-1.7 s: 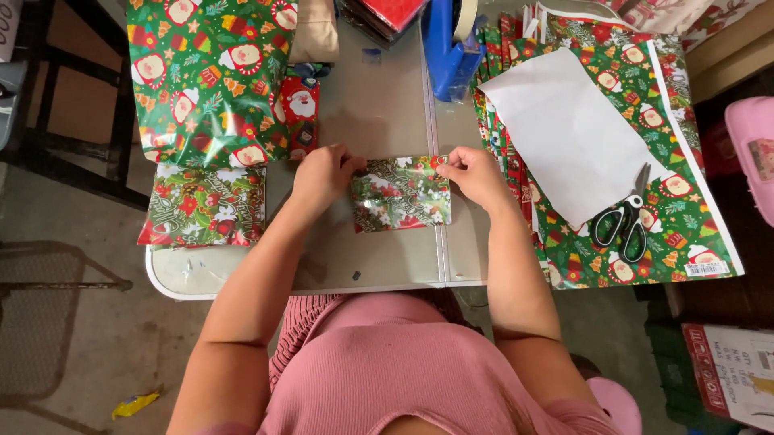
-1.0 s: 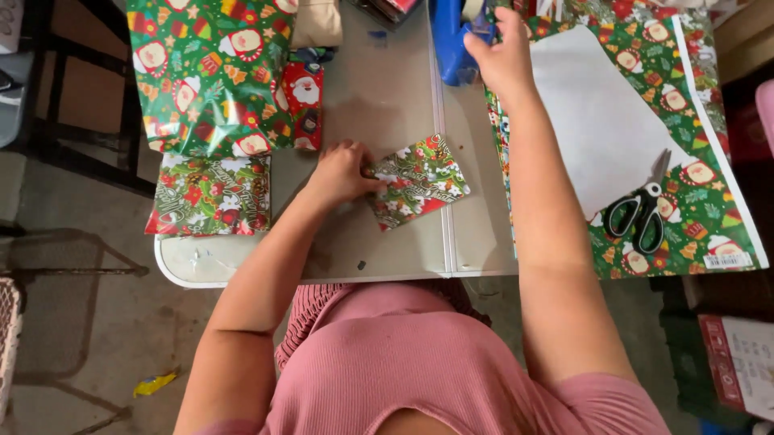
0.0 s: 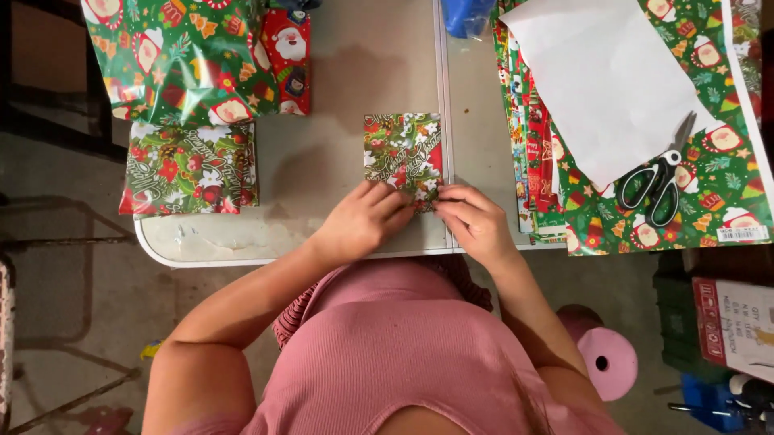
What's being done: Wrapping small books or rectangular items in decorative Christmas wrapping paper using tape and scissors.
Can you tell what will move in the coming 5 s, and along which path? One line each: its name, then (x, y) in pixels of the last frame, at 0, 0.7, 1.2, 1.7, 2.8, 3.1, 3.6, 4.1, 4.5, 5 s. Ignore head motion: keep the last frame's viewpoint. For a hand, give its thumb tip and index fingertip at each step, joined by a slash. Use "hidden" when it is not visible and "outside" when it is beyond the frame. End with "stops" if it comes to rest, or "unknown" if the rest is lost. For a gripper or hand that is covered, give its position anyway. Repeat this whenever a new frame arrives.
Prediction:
left hand: (409, 218)/(408, 214) (393, 217)/(386, 214) (401, 220)/(392, 215) (409, 220)/(392, 213) (408, 214)/(395, 209) (410, 215)/(391, 212) (409, 215)/(389, 210) (407, 215)/(383, 213) (393, 221)/(377, 218) (393, 216)/(372, 215)
right hand: (435, 208)/(432, 207) (432, 212)/(437, 214) (427, 223)/(433, 215) (431, 211)/(439, 211) (433, 209)/(444, 211) (430, 210)/(444, 211) (426, 210)/(443, 212) (426, 210)/(429, 205) (421, 214)/(425, 209) (421, 215)/(425, 210)

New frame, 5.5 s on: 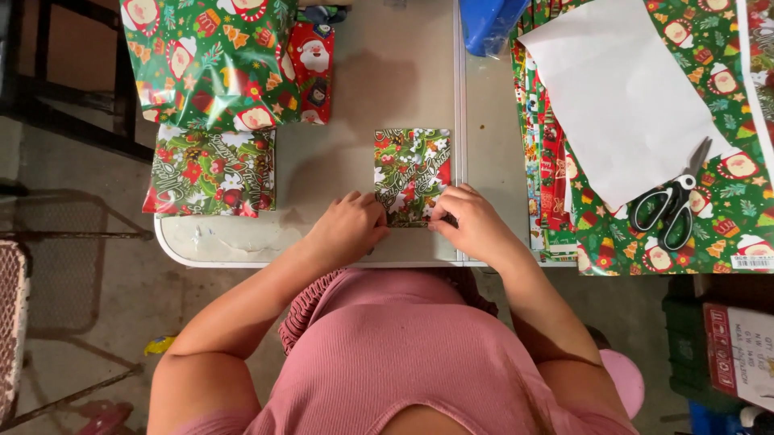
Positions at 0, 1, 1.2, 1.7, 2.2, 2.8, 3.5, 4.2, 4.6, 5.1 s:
strip of clear tape: hidden hidden hidden hidden hidden (508, 61) (406, 187) (418, 237) (411, 234) (412, 232)
left hand: (390, 229)/(374, 227) (405, 251)/(413, 232) (383, 252)/(386, 220) (391, 210)/(381, 203) (487, 43)/outside (515, 23)/(496, 29) (381, 166)/(375, 174) (398, 238)/(386, 238) stops
right hand: (432, 228)/(437, 221) (427, 221)/(435, 216) (437, 223)/(455, 218) (487, 199)/(493, 202) outside (509, 92)/(500, 103) (433, 199)/(449, 216) (436, 239)/(460, 244) (428, 233)/(454, 233) (426, 232)/(451, 229)

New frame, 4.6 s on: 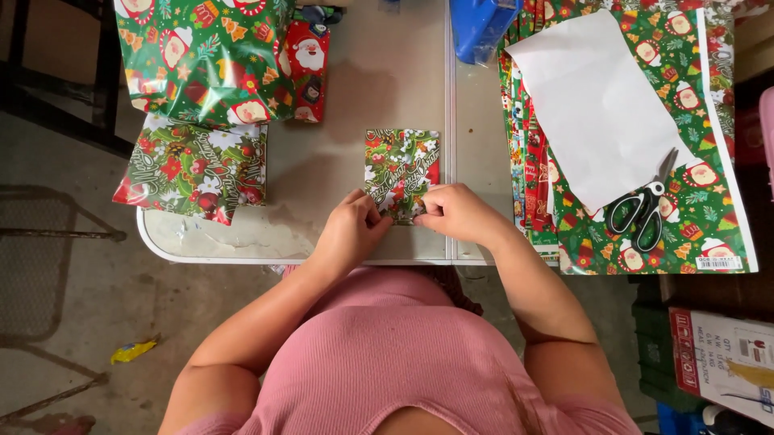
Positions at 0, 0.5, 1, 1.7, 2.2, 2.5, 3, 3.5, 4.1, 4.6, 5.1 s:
small holly-print wrapping paper pouch: (402, 175) (401, 175) (401, 176) (402, 170) (401, 167) (402, 168) (405, 176) (410, 172) (431, 150) (402, 88) (396, 79)
black and white scissors: (645, 203) (645, 203) (645, 203) (645, 203) (645, 203) (645, 203) (645, 203) (645, 203) (645, 203) (646, 197) (700, 211)
left hand: (388, 223)/(373, 225) (386, 222)/(372, 224) (384, 222)/(370, 223) (387, 221)/(362, 221) (359, 206)/(343, 192) (383, 168)/(366, 121) (395, 165)/(374, 142) (389, 126)/(385, 102) (409, 184)/(400, 180) (408, 149)/(402, 147) (406, 147)/(399, 141)
right hand: (419, 220)/(445, 220) (417, 220)/(441, 217) (427, 225)/(463, 222) (391, 221)/(412, 206) (383, 223)/(411, 205) (362, 216)/(400, 206) (417, 223)/(428, 200) (422, 215)/(463, 163) (451, 180)/(462, 177) (628, 209)/(648, 210) (695, 227)/(712, 221)

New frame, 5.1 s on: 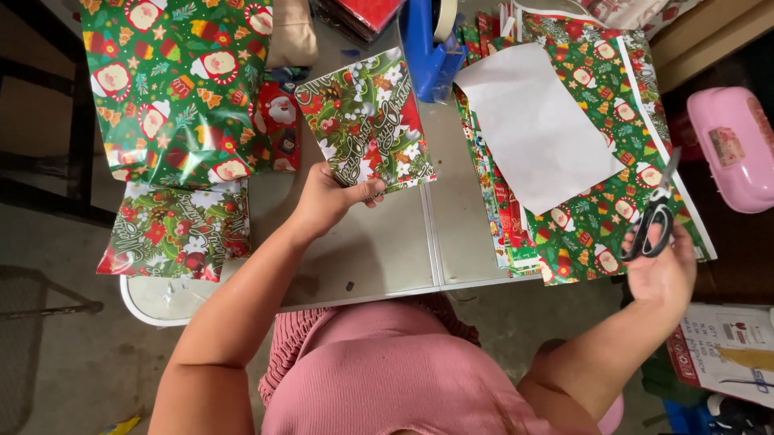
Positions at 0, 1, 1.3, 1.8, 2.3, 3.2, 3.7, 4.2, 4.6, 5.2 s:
small holly-print wrapping paper pouch: (365, 124) (366, 129) (368, 131) (370, 131) (371, 133) (382, 118) (390, 160) (403, 234) (397, 236) (390, 239)
black and white scissors: (654, 210) (440, 236) (441, 236) (438, 234) (436, 234) (488, 208) (508, 205) (463, 237) (446, 248) (439, 247)
left hand: (382, 186)/(375, 181) (379, 191)/(370, 187) (382, 191)/(372, 189) (381, 193)/(371, 189) (380, 193)/(370, 190) (371, 175)/(360, 163) (364, 177)/(356, 161) (402, 186)/(398, 175) (413, 191)/(407, 194) (408, 189)/(402, 198)
right hand: (652, 225)/(666, 218) (442, 291)/(433, 221) (442, 292)/(435, 224) (438, 284)/(435, 223) (432, 277)/(431, 224) (476, 248)/(481, 205) (494, 248)/(503, 205) (464, 283)/(455, 228) (441, 285)/(433, 229) (441, 274)/(434, 235)

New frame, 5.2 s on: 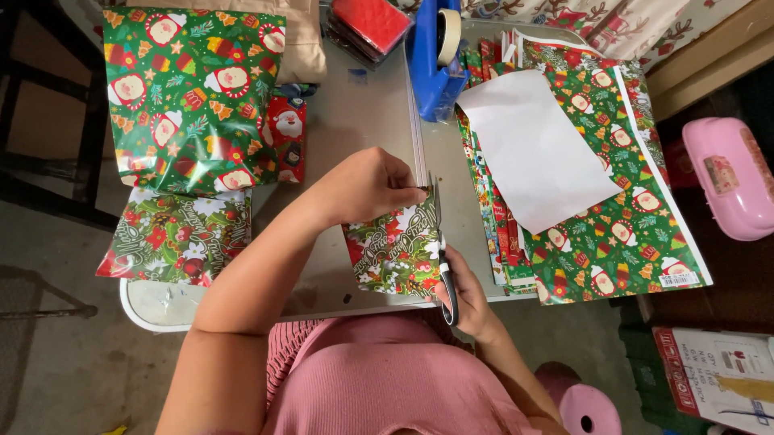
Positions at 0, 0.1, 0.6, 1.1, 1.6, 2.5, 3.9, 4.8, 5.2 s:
small holly-print wrapping paper pouch: (393, 244) (394, 244) (392, 244) (392, 244) (416, 233) (449, 255) (438, 240) (388, 239) (364, 242)
black and white scissors: (441, 254) (442, 254) (440, 254) (439, 254) (584, 223) (575, 234) stops
red quilted wallet: (370, 21) (370, 21) (370, 21) (370, 21) (370, 21) (370, 21) (370, 21) (371, 7) (357, 30)
left hand: (413, 196)/(407, 205) (411, 197)/(406, 205) (411, 197)/(407, 205) (411, 198)/(407, 204) (426, 214)/(430, 197) (466, 207)/(468, 207) (449, 191)/(435, 189) (374, 285)/(399, 206) (381, 261)/(369, 196)
right hand: (442, 282)/(436, 243) (439, 285)/(433, 246) (436, 286)/(432, 248) (436, 285)/(433, 254) (571, 243)/(594, 234) (484, 218)/(479, 227) (479, 205)/(472, 221) (383, 22)/(382, 43) (408, 48)/(408, 37)

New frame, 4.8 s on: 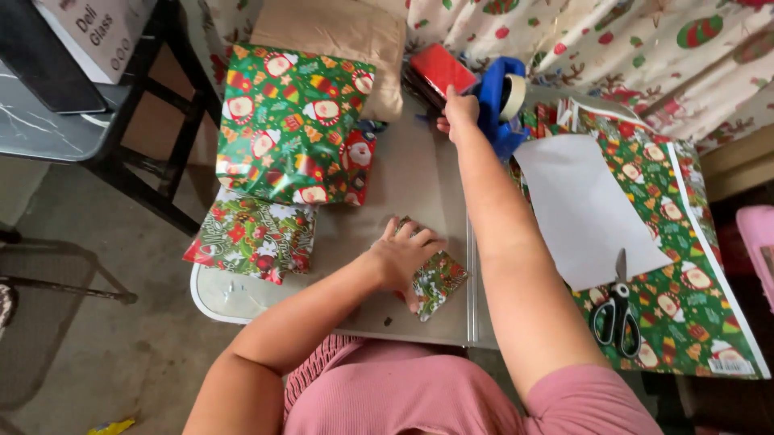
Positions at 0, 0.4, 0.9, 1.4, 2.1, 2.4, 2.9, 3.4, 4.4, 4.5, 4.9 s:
small holly-print wrapping paper pouch: (429, 275) (405, 275) (419, 258) (408, 269) (397, 278) (412, 287) (413, 305) (419, 304) (424, 285) (422, 291) (425, 278)
red quilted wallet: (443, 71) (434, 90) (537, 246) (525, 255) (512, 271) (501, 276) (500, 284) (479, 278) hidden hidden hidden
left hand: (411, 317)/(444, 246) (419, 296)/(415, 233) (428, 231)/(451, 212) (428, 320)/(460, 253) (433, 279)/(438, 270) (448, 270)/(447, 267) (452, 290)/(452, 284) (457, 281)/(458, 277) (448, 256)/(445, 246) (447, 256)/(444, 247) (440, 254)/(441, 222)
right hand: (449, 84)/(445, 101) (473, 109)/(475, 100) (562, 238)/(552, 229) (528, 280)/(543, 259) (509, 299)/(523, 277) (500, 303)/(512, 279) (516, 290)/(509, 271) (463, 272)/(457, 249) (458, 266)/(464, 264) stops

